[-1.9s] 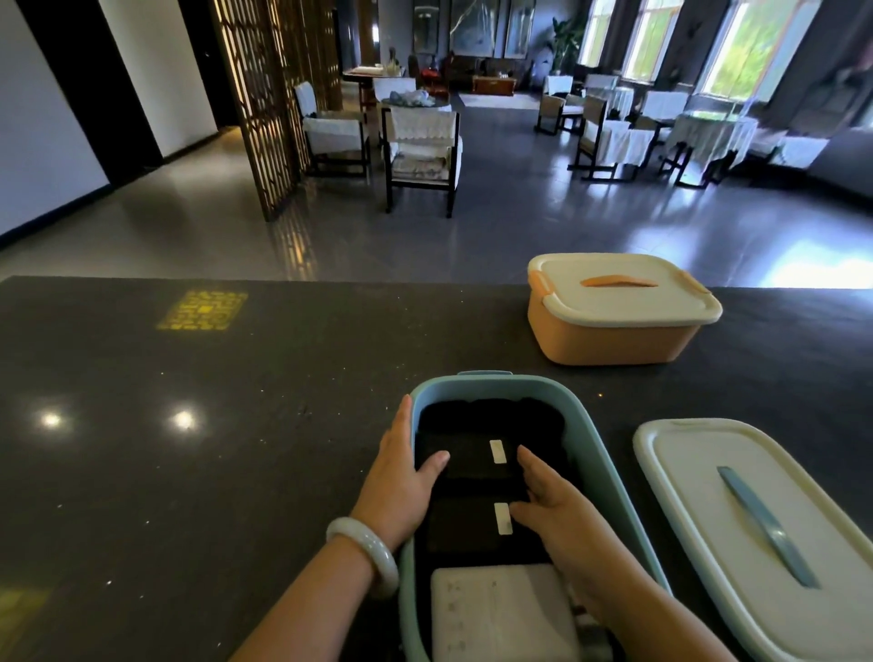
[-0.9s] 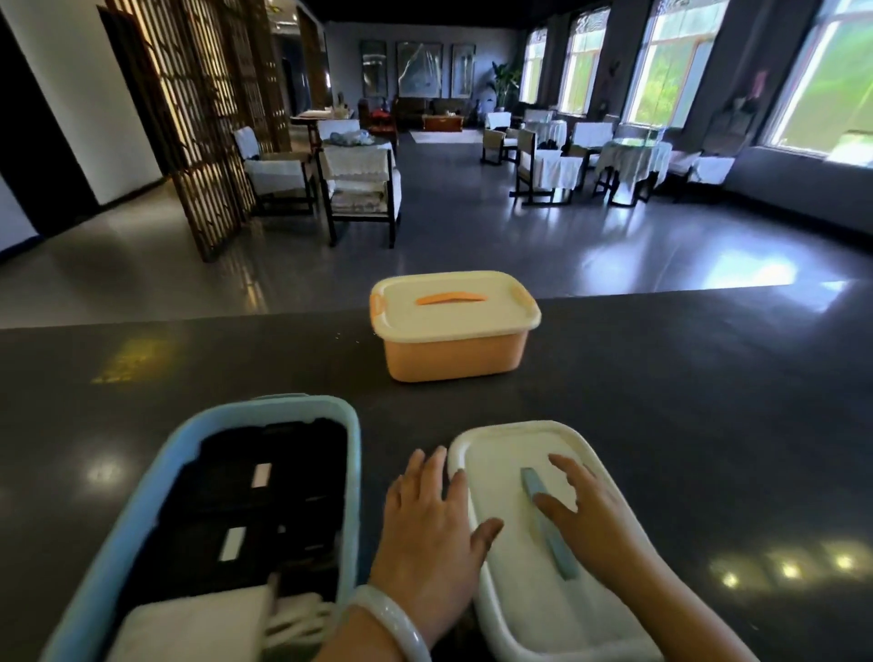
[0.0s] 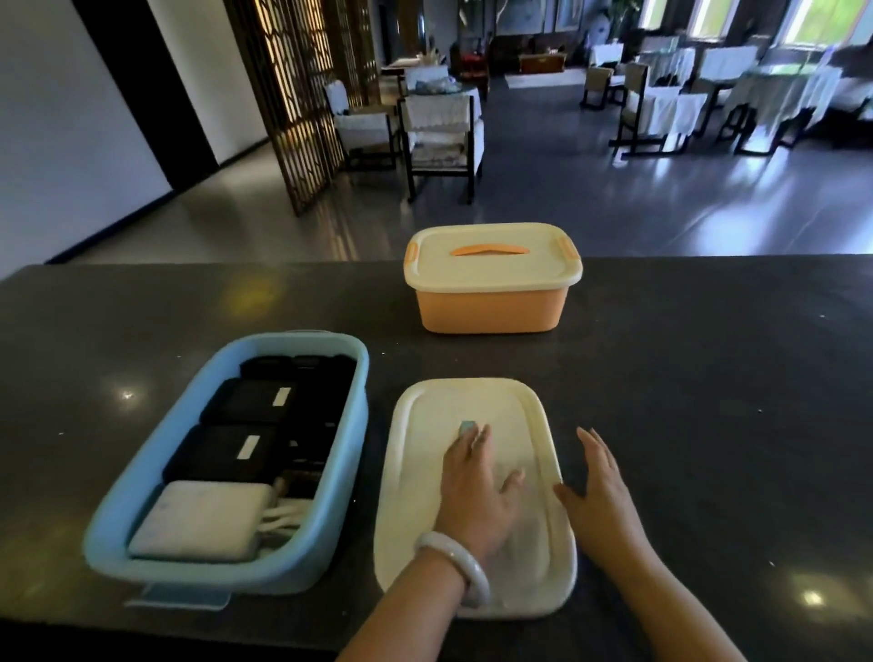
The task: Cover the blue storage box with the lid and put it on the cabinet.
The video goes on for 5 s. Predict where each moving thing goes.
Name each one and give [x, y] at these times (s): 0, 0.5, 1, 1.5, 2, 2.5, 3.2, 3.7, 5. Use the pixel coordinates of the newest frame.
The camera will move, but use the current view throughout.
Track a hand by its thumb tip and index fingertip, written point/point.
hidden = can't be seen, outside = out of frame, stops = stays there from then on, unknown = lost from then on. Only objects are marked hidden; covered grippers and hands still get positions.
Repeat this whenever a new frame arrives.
cream lid with blue handle: [472, 480] [468, 478] [504, 482] [451, 376] [261, 428] [273, 431] [231, 432] [228, 434] [310, 437]
left hand: [520, 466]/[485, 415] [422, 461]/[381, 426] [441, 469]/[403, 436] [370, 362]/[326, 317] [137, 413]/[145, 397] [156, 423]/[166, 408] [120, 609]/[183, 459] [122, 598]/[182, 459] [278, 378]/[287, 336]
right hand: [555, 485]/[580, 424] [522, 472]/[554, 441] [560, 481]/[589, 455] [509, 382]/[536, 352] [322, 416]/[332, 401] [318, 439]/[307, 424] [123, 631]/[184, 467] [130, 613]/[176, 477] [304, 338]/[308, 332]

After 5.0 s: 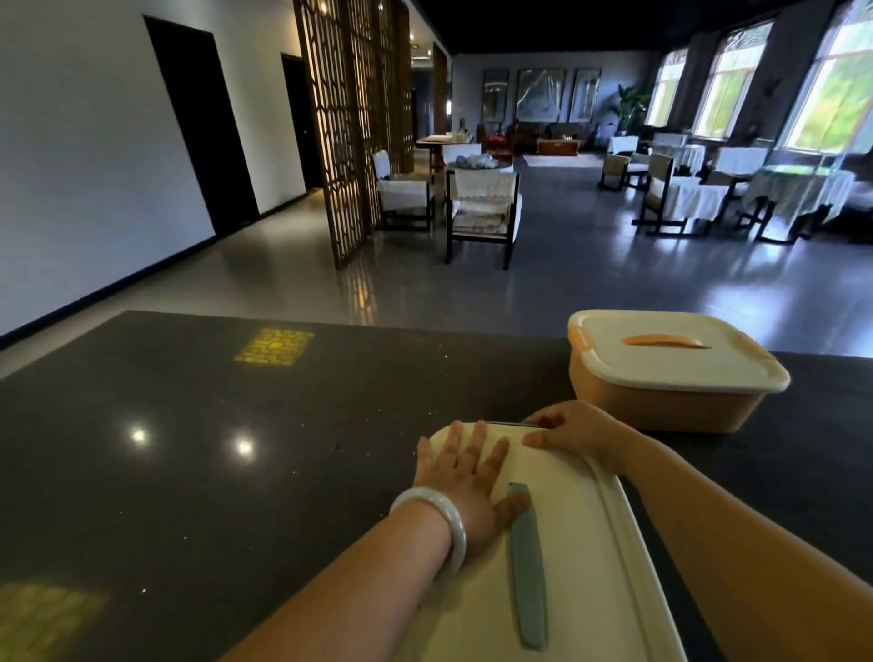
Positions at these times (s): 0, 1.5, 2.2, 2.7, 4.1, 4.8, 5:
cream lid with blue handle: [527, 560] [537, 597] [543, 644] outside hidden hidden hidden
blue storage box: hidden [537, 627] outside outside hidden hidden hidden
left hand: [524, 492]/[507, 435] [469, 595]/[440, 512] [387, 583]/[356, 546] [384, 596]/[352, 632] unknown
right hand: [524, 439]/[518, 430] [631, 496]/[628, 490] [675, 572]/[688, 615] [713, 649]/outside unknown

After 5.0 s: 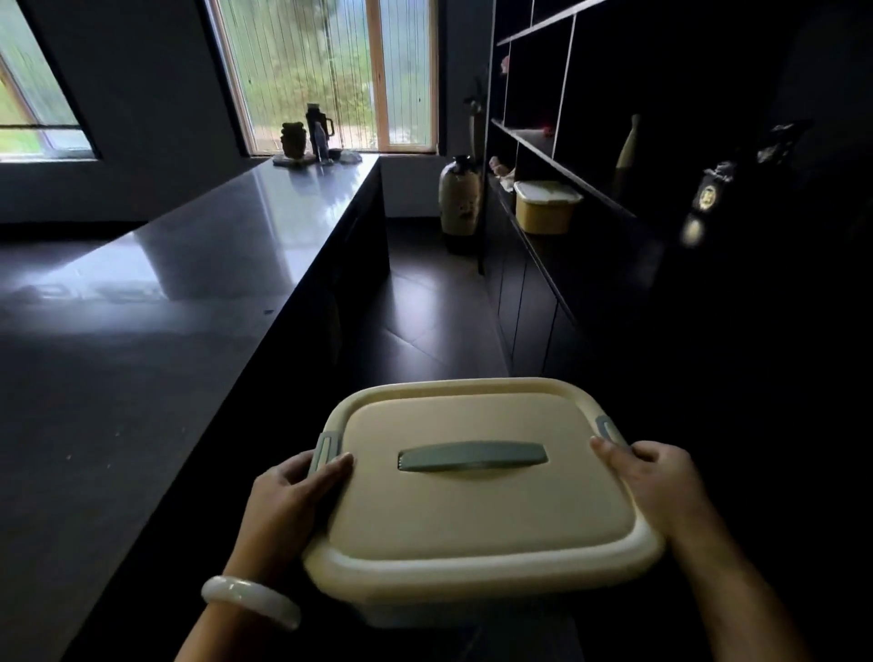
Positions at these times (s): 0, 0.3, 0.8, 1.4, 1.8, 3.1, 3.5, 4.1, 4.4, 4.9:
cream lid with blue handle: [472, 464] [454, 338] [473, 256] [523, 227] [545, 227] [559, 223] stops
blue storage box: [472, 610] [446, 411] [456, 291] [506, 252] [518, 246] [530, 237] stops
left hand: [354, 456]/[356, 454] [380, 327]/[381, 328] [429, 235]/[429, 241] [488, 215]/[488, 216] [522, 211]/[522, 212] [532, 211]/[537, 216] stops
right hand: [589, 434]/[602, 469] [532, 330]/[544, 354] [528, 265]/[531, 280] [564, 237]/[566, 242] [580, 244]/[575, 246] [579, 237]/[581, 255] [572, 238]/[581, 255] [569, 234]/[583, 252] stops

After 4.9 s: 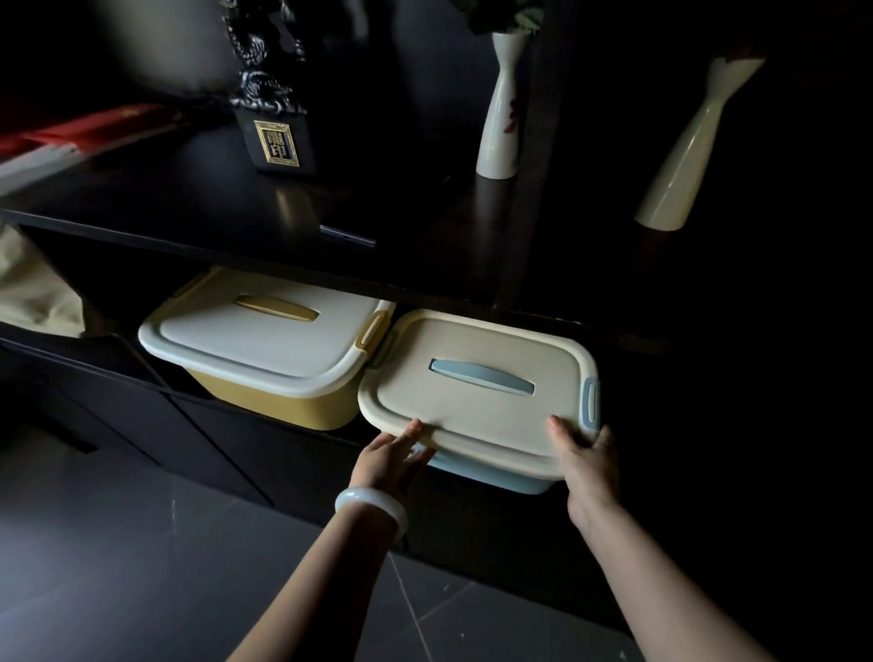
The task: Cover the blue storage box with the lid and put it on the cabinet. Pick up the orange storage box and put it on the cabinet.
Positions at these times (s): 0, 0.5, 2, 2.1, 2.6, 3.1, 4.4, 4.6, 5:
left hand: [420, 419]/[421, 426] [418, 421]/[418, 428] outside unknown

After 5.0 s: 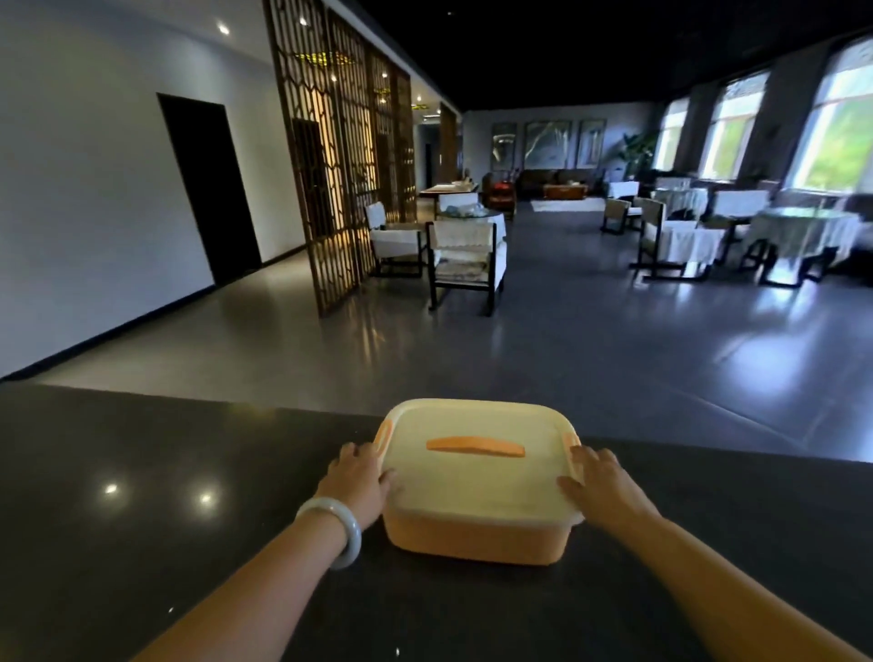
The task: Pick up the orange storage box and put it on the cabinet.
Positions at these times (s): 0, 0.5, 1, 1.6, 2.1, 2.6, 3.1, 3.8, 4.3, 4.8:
orange storage box with cream lid: [477, 476] [481, 483] outside outside hidden hidden hidden hidden hidden hidden
left hand: [394, 467]/[378, 455] [387, 423]/[384, 452] [452, 556]/[439, 586] outside unknown
right hand: [559, 476]/[572, 448] [565, 453]/[578, 475] outside unknown

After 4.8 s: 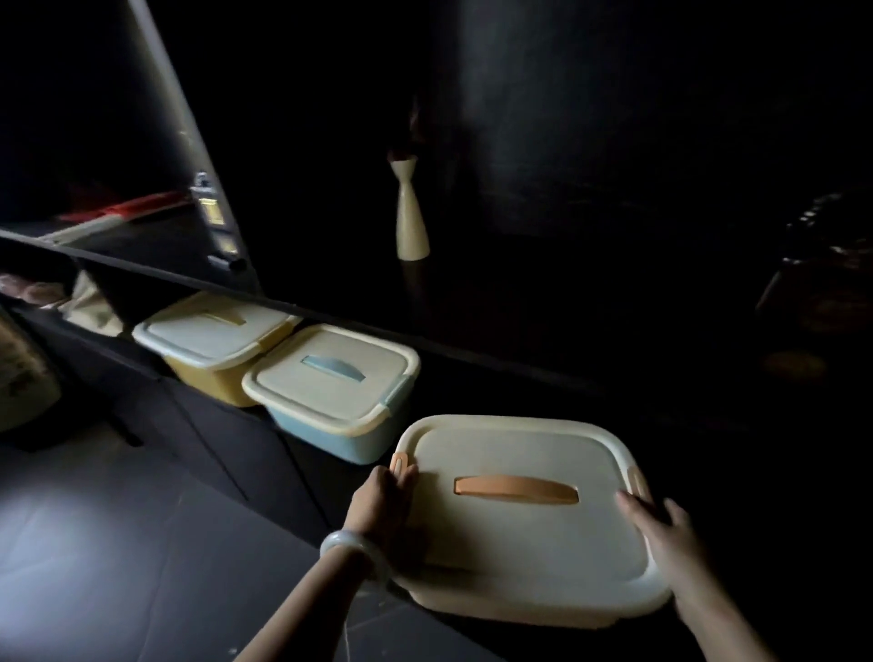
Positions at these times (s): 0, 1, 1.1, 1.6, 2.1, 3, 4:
orange storage box with cream lid: [521, 515] [488, 449] [485, 447] [486, 448] [485, 444] [485, 443] [491, 433]
left hand: [409, 464]/[399, 491] [412, 489]/[412, 435] [408, 478]/[409, 425] [409, 487]/[417, 437] [413, 479]/[418, 434] [424, 472]/[428, 429] [431, 459]/[437, 418]
right hand: [617, 495]/[658, 499] [581, 457]/[622, 471] [578, 455]/[618, 470] [578, 472]/[614, 492] [573, 469]/[603, 487] [572, 470]/[594, 481] [573, 457]/[604, 467]

